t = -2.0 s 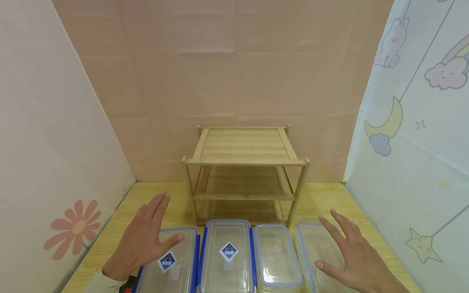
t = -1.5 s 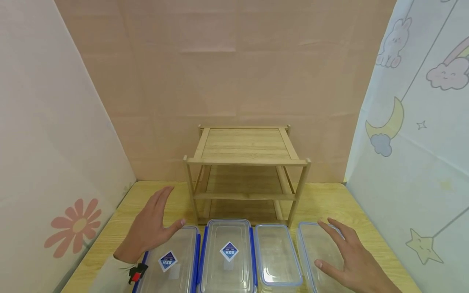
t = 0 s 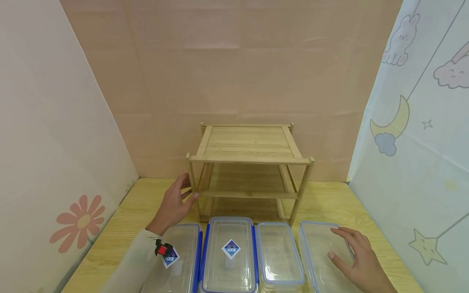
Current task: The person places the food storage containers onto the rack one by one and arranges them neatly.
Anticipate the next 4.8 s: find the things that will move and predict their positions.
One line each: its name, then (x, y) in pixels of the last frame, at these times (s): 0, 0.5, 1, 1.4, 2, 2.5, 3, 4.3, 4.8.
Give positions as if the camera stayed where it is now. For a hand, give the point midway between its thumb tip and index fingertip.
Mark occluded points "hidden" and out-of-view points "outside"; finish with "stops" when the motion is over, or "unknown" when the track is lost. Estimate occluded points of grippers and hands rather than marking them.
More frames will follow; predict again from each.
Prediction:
large clear container with light blue rim: (329, 257) (329, 257) (329, 257) (329, 257) (331, 258) (332, 258) (334, 255) (334, 249) (328, 242)
right hand: (335, 245) (338, 245) (339, 246) (339, 245) (341, 243) (343, 241) (347, 238) (349, 224) (345, 214)

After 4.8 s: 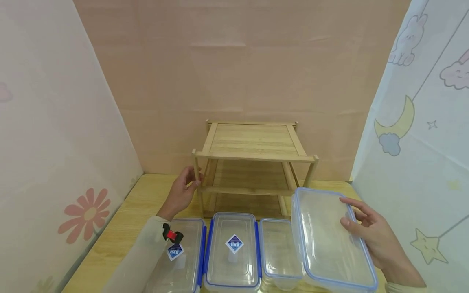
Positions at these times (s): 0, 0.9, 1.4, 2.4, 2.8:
large clear container with light blue rim: (331, 238) (317, 211) (300, 184) (268, 151) (258, 143)
right hand: (348, 211) (336, 180) (319, 153) (287, 124) (277, 118)

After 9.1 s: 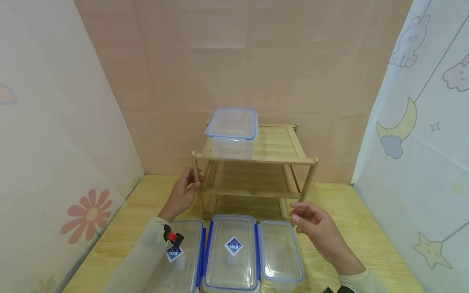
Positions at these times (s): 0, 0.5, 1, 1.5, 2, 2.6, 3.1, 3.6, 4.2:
small clear container with light blue rim: (281, 255) (281, 255) (281, 255) (280, 255) (282, 255) (284, 253) (286, 252) (286, 250) (292, 239)
right hand: (297, 214) (299, 235) (298, 242) (296, 245) (296, 247) (299, 247) (302, 245) (303, 241) (311, 229)

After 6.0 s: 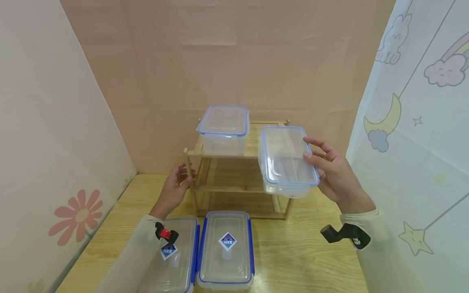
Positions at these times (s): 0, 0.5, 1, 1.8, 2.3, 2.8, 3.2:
small clear container with light blue rim: (288, 160) (282, 139) (277, 130) stops
right hand: (310, 147) (302, 127) (295, 118) (291, 118) (289, 117) (303, 118) (307, 121)

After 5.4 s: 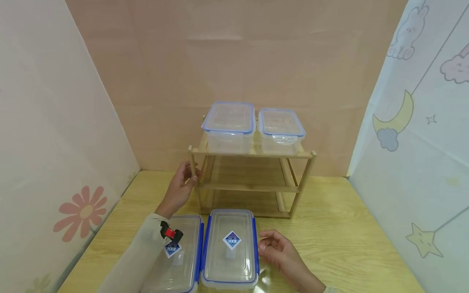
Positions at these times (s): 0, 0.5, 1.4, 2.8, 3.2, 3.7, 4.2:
labeled clear container with dark blue latches: (231, 247) (231, 247) (231, 247) (237, 245) (239, 241) (239, 237) (238, 231)
right hand: (264, 246) (262, 253) (257, 256) (261, 253) (264, 249) (265, 246) (265, 239)

